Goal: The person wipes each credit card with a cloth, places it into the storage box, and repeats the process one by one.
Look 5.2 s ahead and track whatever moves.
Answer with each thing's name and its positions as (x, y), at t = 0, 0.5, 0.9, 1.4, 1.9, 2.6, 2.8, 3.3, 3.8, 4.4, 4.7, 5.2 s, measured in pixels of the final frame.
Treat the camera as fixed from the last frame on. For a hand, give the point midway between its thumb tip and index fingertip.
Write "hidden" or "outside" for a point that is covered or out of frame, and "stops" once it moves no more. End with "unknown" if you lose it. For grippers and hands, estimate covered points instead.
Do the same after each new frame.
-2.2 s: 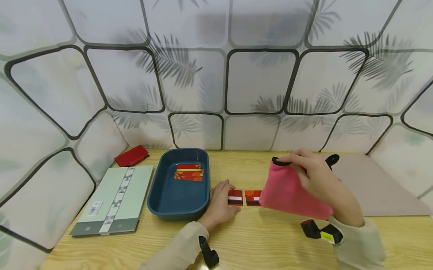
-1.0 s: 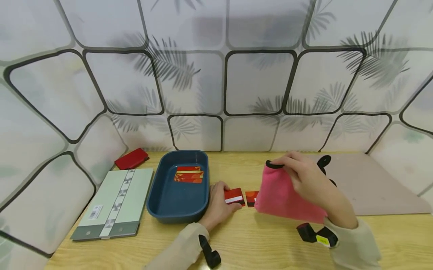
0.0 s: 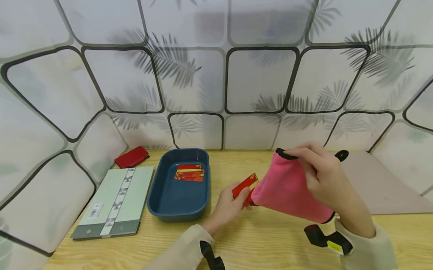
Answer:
pink cloth with black trim: (291, 187) (285, 191) (274, 201) (271, 201) (267, 201) (267, 200) (266, 200) (273, 199) (290, 190) (295, 191) (297, 193) (277, 204)
red credit card: (245, 187) (241, 179) (240, 176) (246, 173) (244, 179) (243, 176) (242, 176) (246, 181) (248, 177) (250, 180) (248, 179) (246, 181)
left hand: (251, 190) (240, 179) (238, 171) (236, 170) (241, 175) (245, 176) (245, 175) (241, 174) (237, 173) stops
right hand: (292, 155) (288, 160) (268, 171) (262, 173) (256, 175) (255, 172) (256, 172) (265, 168) (281, 161) (291, 157) (292, 159) (266, 173)

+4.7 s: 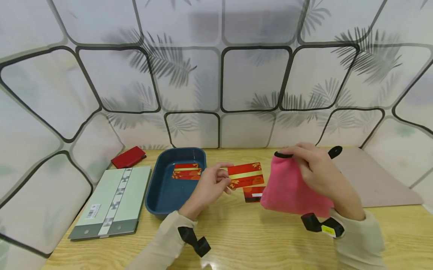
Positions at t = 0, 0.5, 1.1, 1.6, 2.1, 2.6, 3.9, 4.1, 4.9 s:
pink cloth with black trim: (292, 187) (273, 198) (263, 199) (267, 200) (282, 191) (292, 194) (265, 203) (270, 199) (298, 188)
red credit card: (245, 175) (243, 178) (241, 180) (239, 183) (245, 180) (248, 178) (238, 184) (241, 182) (244, 174)
left hand: (233, 172) (234, 173) (240, 177) (237, 177) (233, 175) (234, 175) (237, 179) (236, 178) (231, 171)
right hand: (286, 154) (262, 169) (248, 175) (256, 171) (275, 162) (280, 165) (253, 174) (258, 170) (285, 160)

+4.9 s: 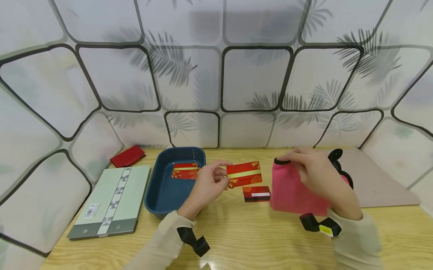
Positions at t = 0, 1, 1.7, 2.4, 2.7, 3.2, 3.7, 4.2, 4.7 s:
pink cloth with black trim: (298, 189) (262, 198) (271, 195) (283, 194) (282, 197) (285, 196) (282, 190) (281, 188) (275, 192)
red credit card: (244, 174) (238, 175) (242, 178) (239, 171) (239, 173) (240, 170) (241, 167) (227, 160) (237, 165)
left hand: (230, 171) (241, 175) (234, 173) (227, 169) (227, 171) (228, 168) (233, 172) (218, 169) (226, 175)
right hand: (285, 161) (250, 175) (263, 167) (273, 167) (270, 169) (273, 168) (272, 161) (273, 161) (266, 165)

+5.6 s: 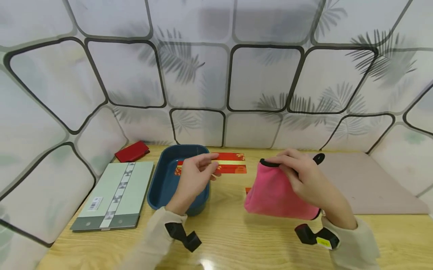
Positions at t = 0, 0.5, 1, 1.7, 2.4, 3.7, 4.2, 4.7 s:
pink cloth with black trim: (277, 192) (276, 192) (275, 193) (282, 191) (286, 191) (316, 182) (313, 183) (308, 185)
red credit card: (229, 163) (185, 157) (190, 162) (185, 163) (190, 169) stops
red credit card: (248, 191) (248, 191) (248, 191) (248, 191) (248, 191) (269, 198) (268, 196) (263, 196)
left hand: (219, 159) (176, 152) (181, 161) (180, 159) (179, 156) (255, 194) (251, 193) (251, 196)
right hand: (273, 164) (268, 165) (267, 167) (277, 162) (280, 161) (318, 146) (313, 150) (306, 153)

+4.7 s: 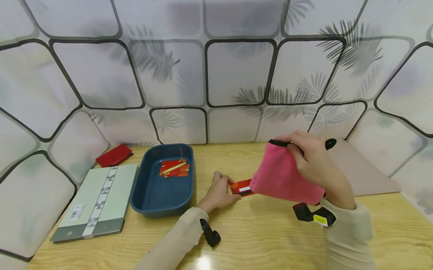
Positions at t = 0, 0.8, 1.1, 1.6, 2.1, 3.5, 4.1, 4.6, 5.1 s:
pink cloth with black trim: (286, 174) (292, 170) (292, 170) (279, 178) (264, 186) (263, 182) (286, 175) (281, 183) (254, 188)
red credit card: (243, 188) (242, 184) (243, 183) (243, 171) (237, 168) (236, 167) (236, 160) (237, 162) (231, 165)
left hand: (237, 190) (234, 180) (234, 177) (233, 169) (234, 165) (228, 163) (223, 158) (226, 159) (230, 164)
right hand: (282, 143) (293, 136) (294, 136) (274, 146) (252, 159) (255, 156) (278, 148) (274, 151) (243, 162)

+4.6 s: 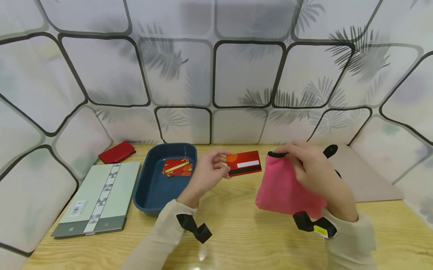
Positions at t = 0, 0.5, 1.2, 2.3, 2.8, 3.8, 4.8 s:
pink cloth with black trim: (287, 186) (260, 190) (258, 188) (291, 178) (265, 193) (262, 192) (278, 191)
red credit card: (244, 164) (237, 167) (237, 169) (240, 163) (241, 170) (238, 174) (240, 165)
left hand: (231, 161) (236, 165) (236, 166) (227, 161) (236, 166) (236, 169) (229, 162)
right hand: (281, 154) (249, 164) (251, 160) (285, 150) (257, 164) (254, 165) (267, 164)

